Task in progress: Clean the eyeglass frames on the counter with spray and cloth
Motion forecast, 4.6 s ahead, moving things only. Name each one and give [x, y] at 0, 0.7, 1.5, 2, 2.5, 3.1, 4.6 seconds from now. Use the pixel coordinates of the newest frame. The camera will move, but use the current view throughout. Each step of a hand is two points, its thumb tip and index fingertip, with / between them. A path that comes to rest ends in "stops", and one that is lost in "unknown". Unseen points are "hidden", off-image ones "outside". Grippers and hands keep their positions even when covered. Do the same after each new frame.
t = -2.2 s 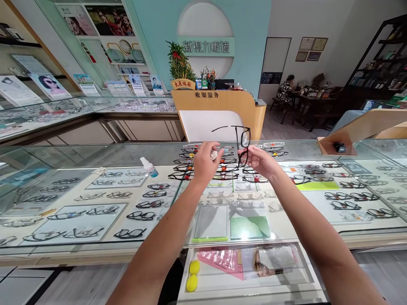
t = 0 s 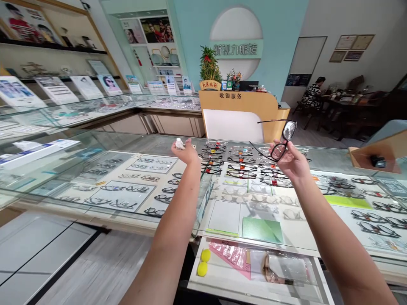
black thick-rimmed eyeglasses: [283, 141] [280, 144] [276, 146] [266, 153] [258, 159] [268, 150] [271, 149]
small white spray bottle: [182, 147] [245, 144] [243, 145] [241, 150] [242, 152] [250, 158] [189, 151]
beige cleaning cloth: hidden [234, 149] [243, 165] [239, 169] [245, 167] [251, 166] hidden
left hand: [194, 138]/[184, 136] [248, 143]/[247, 142] [239, 133]/[243, 142] [229, 132]/[242, 153] [248, 148]/[244, 155] [258, 158]/[251, 161] [194, 153]/[187, 146]
right hand: [291, 142]/[288, 144] [284, 146]/[283, 149] [279, 147]/[279, 151] [267, 154]/[267, 157] [260, 160]/[260, 162] [271, 151]/[269, 154] [274, 150]/[273, 154]

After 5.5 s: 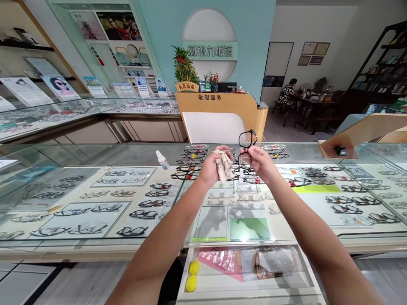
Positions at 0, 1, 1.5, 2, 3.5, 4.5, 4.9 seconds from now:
black thick-rimmed eyeglasses: [245, 149] [243, 150] [243, 151] [256, 143] [239, 152] stops
beige cleaning cloth: [223, 166] [228, 163] [228, 161] [237, 164] [234, 161] stops
left hand: [223, 156]/[225, 149] [228, 148]/[225, 152] [222, 151]/[228, 147] [233, 161]/[236, 157] [244, 165]/[242, 156] [237, 154]/[238, 159] [248, 169]/[234, 168]
right hand: [248, 149]/[249, 152] [245, 151]/[245, 154] [246, 151]/[246, 155] [260, 142]/[257, 144] [240, 155]/[242, 156] [242, 153]/[242, 156] [243, 152]/[238, 153]

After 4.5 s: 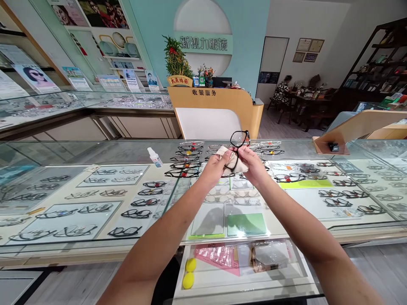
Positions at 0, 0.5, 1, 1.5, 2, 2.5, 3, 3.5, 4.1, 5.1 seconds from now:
black thick-rimmed eyeglasses: [236, 149] [237, 148] [237, 147] [235, 158] [237, 160] [234, 162] [230, 164] [246, 147] [248, 145] [239, 160]
beige cleaning cloth: [230, 158] [229, 159] [233, 159] [223, 150] [221, 153] [220, 152] [216, 151] [220, 154] [230, 196] [234, 208]
left hand: [233, 151]/[234, 155] [244, 166]/[231, 165] [233, 152]/[235, 159] [221, 143]/[215, 161] [234, 158]/[229, 157] [225, 149]/[225, 154] [230, 151]/[225, 154] [223, 146]/[221, 148] [245, 178]/[229, 189] [233, 161]/[224, 138]
right hand: [238, 150]/[239, 153] [240, 148]/[234, 150] [241, 149]/[235, 151] [236, 157]/[234, 162] [237, 156]/[237, 162] [234, 158]/[233, 165] [229, 160]/[227, 167] [251, 143]/[246, 148] [253, 142]/[249, 146] [241, 156]/[240, 164]

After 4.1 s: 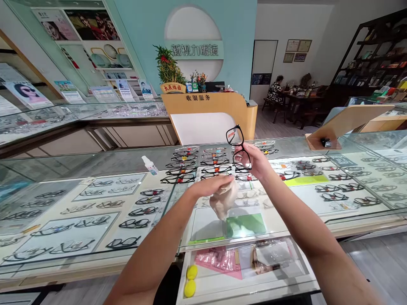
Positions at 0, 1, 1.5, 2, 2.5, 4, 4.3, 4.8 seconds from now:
black thick-rimmed eyeglasses: [238, 147] [230, 162] [228, 156] [212, 83] [224, 92] [222, 102] stops
beige cleaning cloth: [225, 198] [229, 210] stops
left hand: [238, 179]/[223, 191] [225, 164]/[215, 142] [225, 160]/[209, 142] [210, 100]/[162, 64] [215, 109]/[191, 83] [210, 114]/[191, 86] [209, 117]/[190, 85] [208, 120]/[189, 84]
right hand: [242, 144]/[239, 148] [231, 158]/[232, 166] [245, 139]/[242, 149] [240, 114]/[254, 67] [248, 110]/[257, 80] [241, 118]/[244, 106] [240, 120]/[243, 110] [240, 120]/[243, 110]

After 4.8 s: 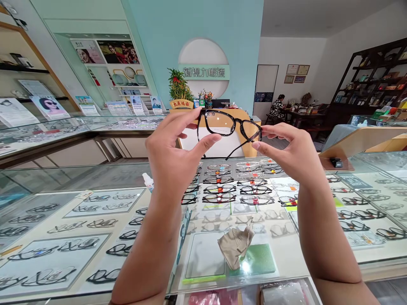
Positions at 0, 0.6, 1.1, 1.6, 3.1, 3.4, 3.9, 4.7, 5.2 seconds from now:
black thick-rimmed eyeglasses: [234, 126] [242, 118] [233, 119] [233, 121] [239, 125] [251, 123] [245, 125] [288, 182] [283, 182]
left hand: [220, 146]/[202, 109] [222, 135]/[209, 113] [225, 137]/[206, 108] [229, 143]/[190, 106] [231, 139]/[202, 108] [222, 122]/[227, 125] [232, 127]/[249, 146] [226, 131]/[227, 142] [229, 132]/[228, 144]
right hand: [252, 144]/[255, 132] [261, 133]/[271, 106] [252, 136]/[262, 102] [271, 121]/[264, 102] [276, 117]/[263, 116] [253, 137]/[248, 130] [247, 146]/[242, 141] [284, 179]/[282, 178] [286, 179]/[281, 181]

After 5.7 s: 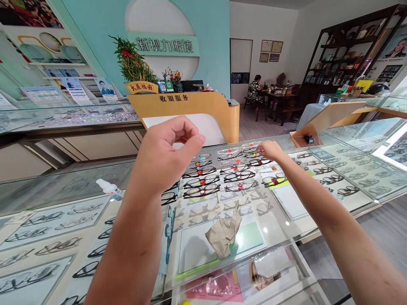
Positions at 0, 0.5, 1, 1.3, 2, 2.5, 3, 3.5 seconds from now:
round thin-rimmed eyeglasses with yellow tag: [257, 153] [251, 148] [220, 156] [213, 172] [209, 177] [210, 179] [212, 179] [213, 184]
left hand: [205, 135]/[197, 146] [213, 154]/[206, 169] [211, 155]/[207, 164] [207, 167]/[209, 168] [211, 177]/[208, 173] [213, 179]/[209, 174] [211, 175]/[209, 172] [185, 167]/[188, 164]
right hand: [262, 151]/[257, 152] [259, 148]/[259, 148] [228, 156]/[219, 155] [221, 172]/[210, 171] [216, 178]/[208, 179] [213, 177]/[217, 177] [216, 180]/[218, 178] [217, 183]/[220, 182]

